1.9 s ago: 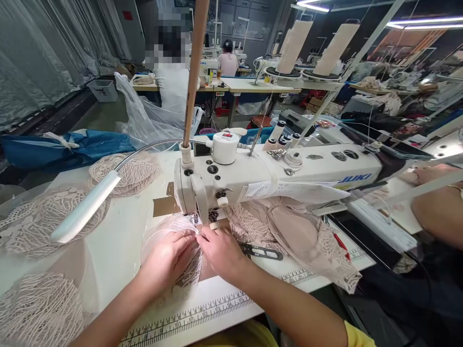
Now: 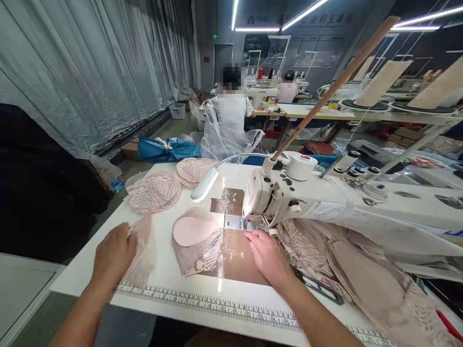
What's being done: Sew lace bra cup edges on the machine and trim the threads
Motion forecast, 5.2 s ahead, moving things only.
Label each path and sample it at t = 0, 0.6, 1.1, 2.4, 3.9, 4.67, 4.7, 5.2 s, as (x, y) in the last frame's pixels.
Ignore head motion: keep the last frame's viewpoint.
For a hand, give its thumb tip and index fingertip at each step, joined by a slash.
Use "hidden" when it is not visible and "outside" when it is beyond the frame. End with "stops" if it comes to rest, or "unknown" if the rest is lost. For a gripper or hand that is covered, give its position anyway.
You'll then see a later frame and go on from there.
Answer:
beige lace bra cup: (198, 241) (198, 241) (164, 240) (157, 237) stops
beige lace bra cup: (139, 253) (210, 337) outside (262, 303) (259, 306) (269, 302) (270, 302) (226, 258)
right hand: (254, 242)/(243, 234) (222, 318)/(199, 281) outside (262, 283)/(268, 284) (249, 280)/(251, 291) (249, 279)/(249, 281) (249, 280)/(250, 282) (271, 257)/(265, 256)

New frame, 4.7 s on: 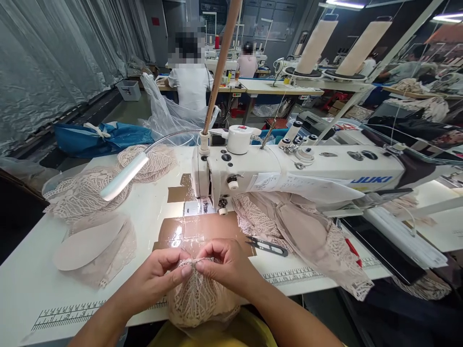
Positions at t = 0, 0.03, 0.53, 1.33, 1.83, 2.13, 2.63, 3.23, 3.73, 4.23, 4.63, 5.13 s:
beige lace bra cup: (199, 292) (199, 292) (159, 256) (182, 226) (183, 223) (182, 221) (183, 221) (182, 215) (179, 235) (191, 262) (191, 256) (187, 242)
left hand: (191, 265)/(191, 278) (191, 265)/(191, 279) (146, 232)/(145, 227) (210, 233)/(207, 244) (201, 220)/(205, 212) (200, 218)/(203, 217) (203, 221)/(206, 214) (197, 213)/(200, 214) (182, 250)/(200, 253) (201, 238)/(207, 224) (200, 230)/(206, 215) (189, 225)/(203, 216)
right hand: (197, 265)/(198, 267) (197, 266)/(198, 268) (218, 238)/(217, 236) (218, 235)/(207, 232) (212, 222)/(206, 219) (217, 227)/(206, 218) (218, 226)/(206, 223) (219, 227)/(206, 218) (216, 224)/(205, 223) (216, 230)/(207, 226) (216, 226)/(208, 220) (216, 224)/(209, 223)

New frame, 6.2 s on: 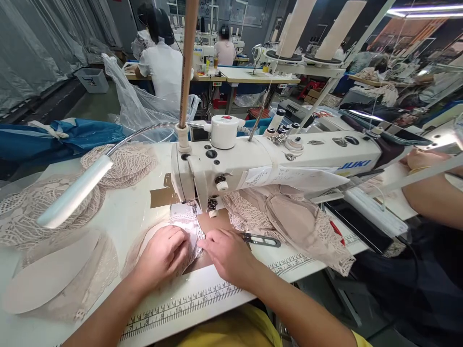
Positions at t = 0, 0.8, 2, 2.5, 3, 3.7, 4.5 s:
beige lace bra cup: (165, 247) (163, 251) (163, 247) (162, 249) (160, 235) (158, 220) (156, 220)
left hand: (187, 243)/(187, 248) (192, 250)/(204, 243) (188, 246)/(200, 236) (184, 243)/(196, 229) (180, 228)/(194, 217) (187, 224)/(196, 219) (175, 218)/(184, 213)
right hand: (217, 251)/(203, 249) (220, 259)/(207, 255) (221, 252)/(208, 248) (220, 251)/(210, 250) (211, 237)/(206, 240) (206, 225)/(196, 222) (205, 221)/(195, 218)

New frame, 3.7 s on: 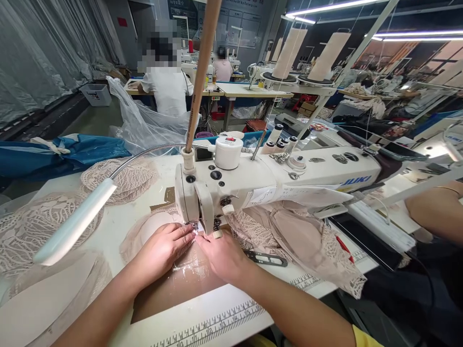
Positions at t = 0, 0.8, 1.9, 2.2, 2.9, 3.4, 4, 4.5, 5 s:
beige lace bra cup: (158, 239) (156, 240) (172, 272) (169, 260) (170, 251) (168, 244) (168, 240) (167, 238) (165, 237)
left hand: (189, 243)/(197, 237) (176, 236)/(185, 230) (183, 248)/(196, 237) (184, 245)/(197, 237) (188, 244)/(196, 241) (190, 242)/(193, 242) (188, 239)/(190, 240) (190, 249)/(198, 241) (190, 247)/(195, 243)
right hand: (209, 244)/(198, 240) (207, 239)/(197, 235) (209, 243)/(200, 241) (210, 243)/(200, 241) (208, 243)/(198, 239) (209, 243)/(198, 240) (208, 240)/(196, 235) (206, 246)/(201, 250) (208, 246)/(196, 241)

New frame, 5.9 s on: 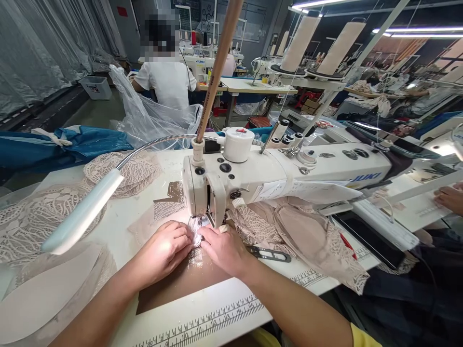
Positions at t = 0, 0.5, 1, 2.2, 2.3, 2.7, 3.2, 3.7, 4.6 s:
left hand: (193, 244)/(195, 249) (187, 243)/(195, 245) (191, 258)/(198, 253) (195, 242)/(199, 236) (194, 242)/(196, 240) (193, 242)/(187, 252) (196, 244)/(196, 247) (197, 241)/(201, 236) (195, 246)/(202, 241)
right hand: (205, 239)/(200, 237) (202, 240)/(202, 244) (203, 254)/(202, 255) (212, 247)/(205, 248) (214, 244)/(205, 245) (213, 245)/(208, 248) (209, 246)/(204, 247) (209, 249)/(205, 249) (212, 236)/(203, 230)

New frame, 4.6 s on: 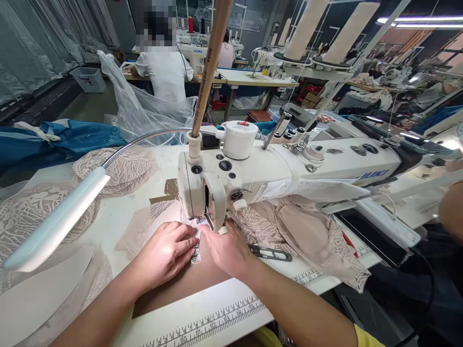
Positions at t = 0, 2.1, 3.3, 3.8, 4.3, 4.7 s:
beige lace bra cup: (49, 294) (56, 316) (188, 281) (182, 273) (174, 262) (173, 263)
beige lace bra cup: (158, 232) (136, 217) stops
left hand: (193, 246)/(201, 241) (30, 313)/(39, 298) (199, 254)/(200, 236) (194, 247)/(198, 225) (190, 244)/(199, 238) (196, 246)/(202, 240)
right hand: (211, 235)/(201, 229) (203, 324)/(190, 315) (206, 247)/(201, 237) (202, 243)/(201, 235) (213, 236)/(213, 243) (209, 241)/(201, 239)

